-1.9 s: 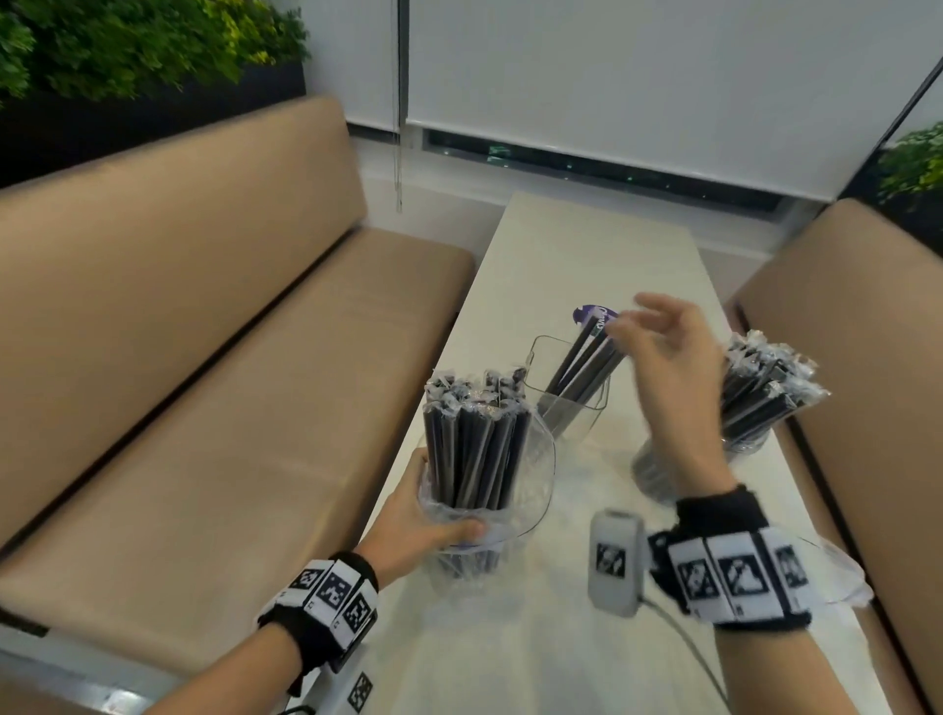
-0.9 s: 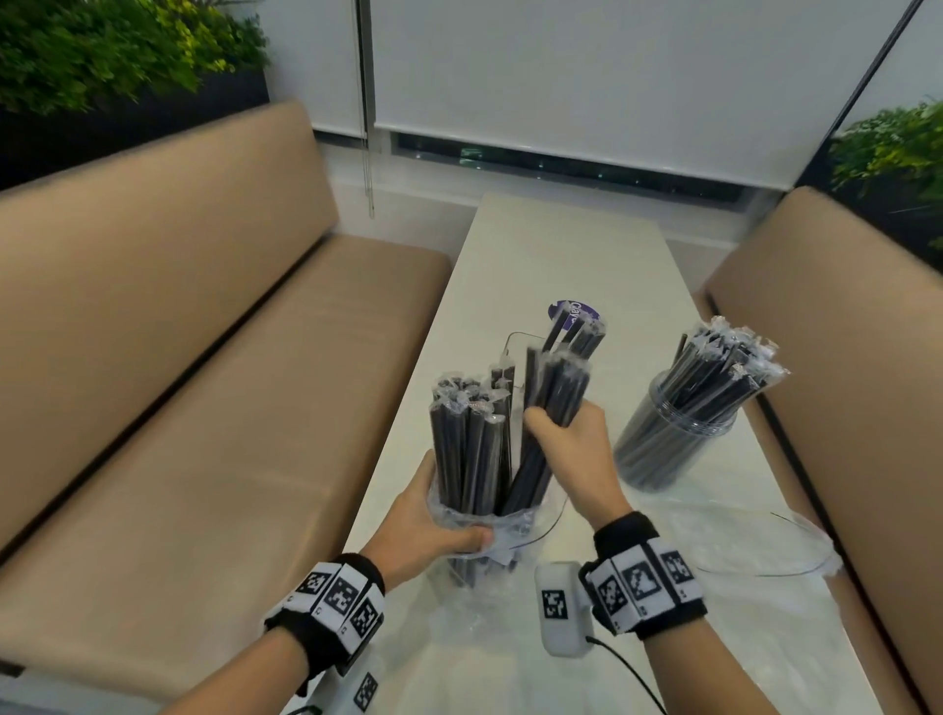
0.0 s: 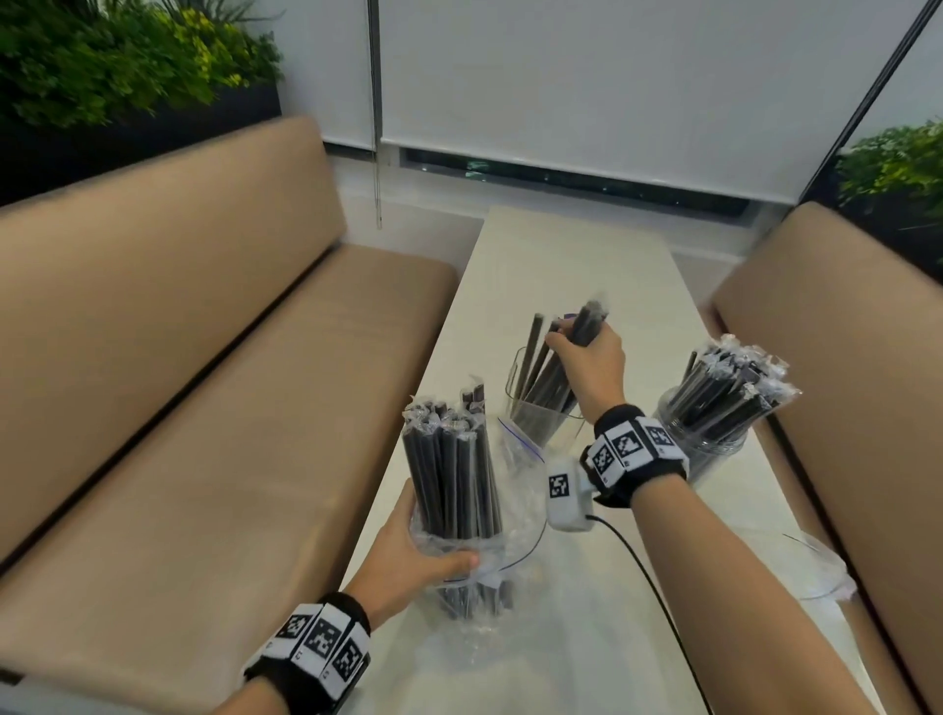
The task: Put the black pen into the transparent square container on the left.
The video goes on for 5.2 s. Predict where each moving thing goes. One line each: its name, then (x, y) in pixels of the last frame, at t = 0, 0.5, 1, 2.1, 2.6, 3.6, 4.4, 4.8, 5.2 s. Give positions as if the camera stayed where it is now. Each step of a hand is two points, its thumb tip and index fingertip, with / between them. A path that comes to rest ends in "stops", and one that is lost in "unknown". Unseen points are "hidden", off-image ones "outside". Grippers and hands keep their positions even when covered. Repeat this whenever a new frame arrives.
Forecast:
clear plastic zip bag: (479, 548) (480, 542) (482, 568) (483, 541) (478, 539) (499, 572) (518, 586) (531, 562) (574, 612)
bunch of wrapped black pens: (480, 486) (480, 478) (521, 487) (593, 330) (586, 364) (586, 364) (586, 364) hidden hidden
bunch of wrapped black pens: (439, 489) (441, 483) (459, 498) (454, 489) (449, 487) (545, 460) (523, 502) (693, 313) (633, 297)
left hand: (478, 566)/(453, 479) (473, 555)/(459, 474) (486, 566)/(472, 472) (478, 560)/(457, 479) (474, 556)/(458, 479) (495, 570)/(484, 506) (541, 548)/(520, 462) (523, 540)/(498, 501) (397, 523)/(398, 532)
right hand: (551, 336)/(563, 330) (564, 320)/(564, 303) (490, 467)/(491, 452) (590, 281)/(602, 273) (520, 332)/(562, 292) (548, 410)/(549, 404) (494, 458)/(506, 444) (683, 247)/(716, 241) (635, 231)/(660, 224)

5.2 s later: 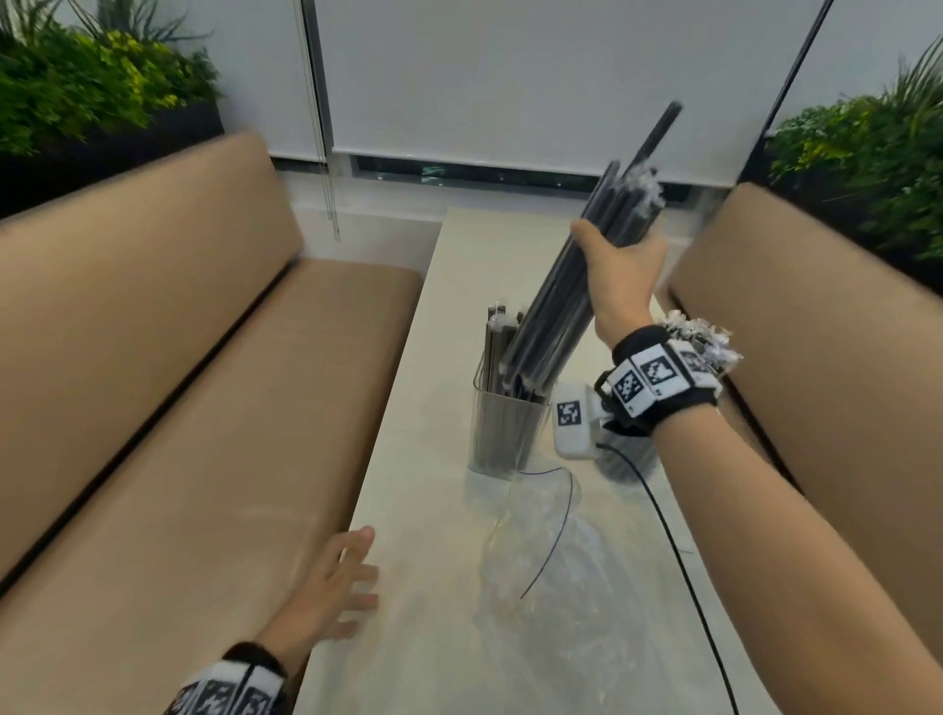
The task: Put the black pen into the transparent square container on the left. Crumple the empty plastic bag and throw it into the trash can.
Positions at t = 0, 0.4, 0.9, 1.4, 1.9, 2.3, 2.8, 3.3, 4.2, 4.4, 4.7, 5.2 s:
clear plastic zip bag: (560, 590) (560, 590) (560, 590) (560, 590) (560, 590) (560, 590) (560, 590) (560, 590) (560, 590) (560, 590) (560, 590) (563, 648)
clear plastic zip bag: (751, 508) (751, 508) (751, 508) (751, 508) (751, 508) (751, 508) (751, 508) (751, 508) outside outside (675, 539) (566, 559)
bunch of wrapped black pens: (581, 283) (555, 326) (529, 370) (529, 370) hidden hidden hidden hidden hidden hidden hidden hidden

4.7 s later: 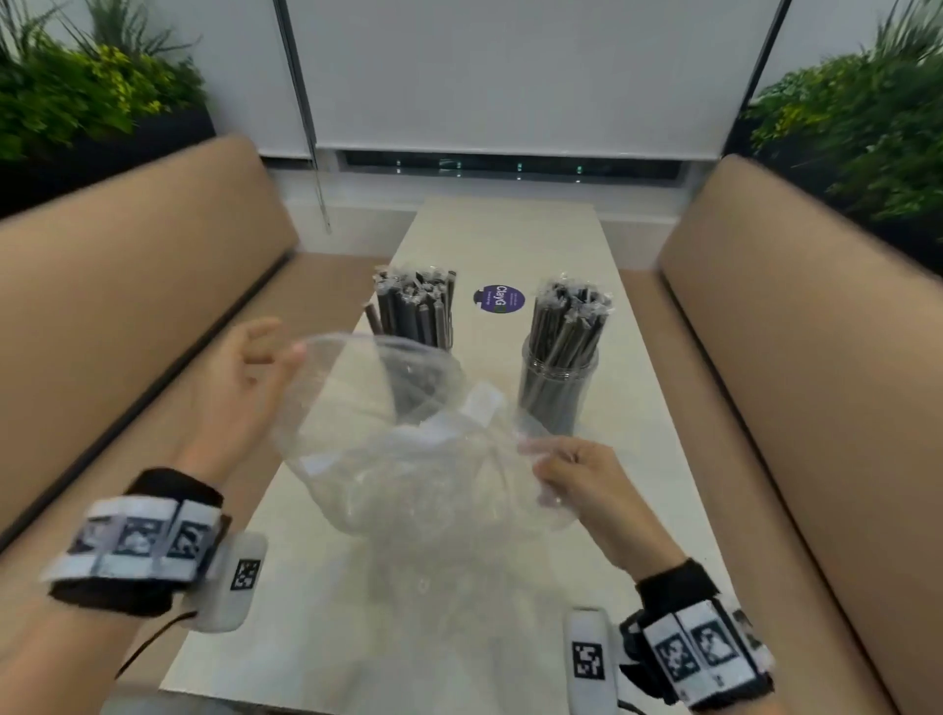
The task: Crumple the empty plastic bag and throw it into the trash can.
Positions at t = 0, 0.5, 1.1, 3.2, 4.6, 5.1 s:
clear plastic zip bag: (442, 604) (423, 579) (465, 503) hidden hidden (228, 628)
clear plastic zip bag: (413, 442) (401, 489) (458, 466) hidden hidden (228, 628)
left hand: (305, 343)/(292, 324) (468, 601)/(407, 470) (461, 475)/(458, 452) unknown
right hand: (540, 468)/(518, 455) (446, 511)/(502, 457) (476, 488)/(451, 476) unknown

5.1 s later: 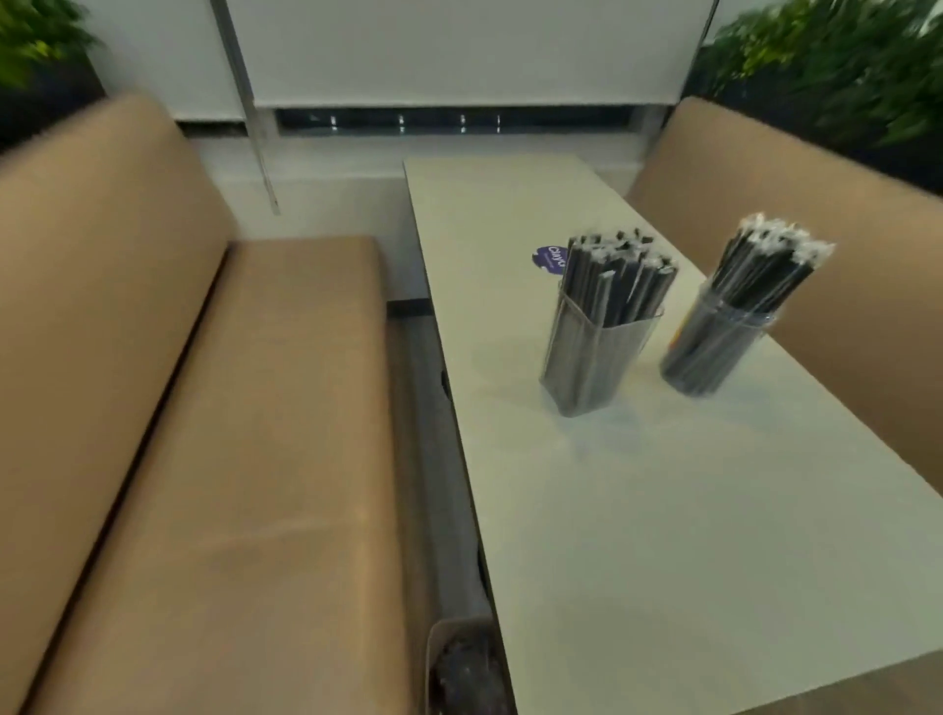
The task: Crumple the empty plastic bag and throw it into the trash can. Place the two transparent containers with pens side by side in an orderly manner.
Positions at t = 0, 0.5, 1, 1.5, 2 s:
clear square container: (595, 357) (595, 357) (595, 357) (592, 339) (558, 274)
clear round container with pens: (716, 342) (716, 342) (716, 342) (676, 328) (617, 264)

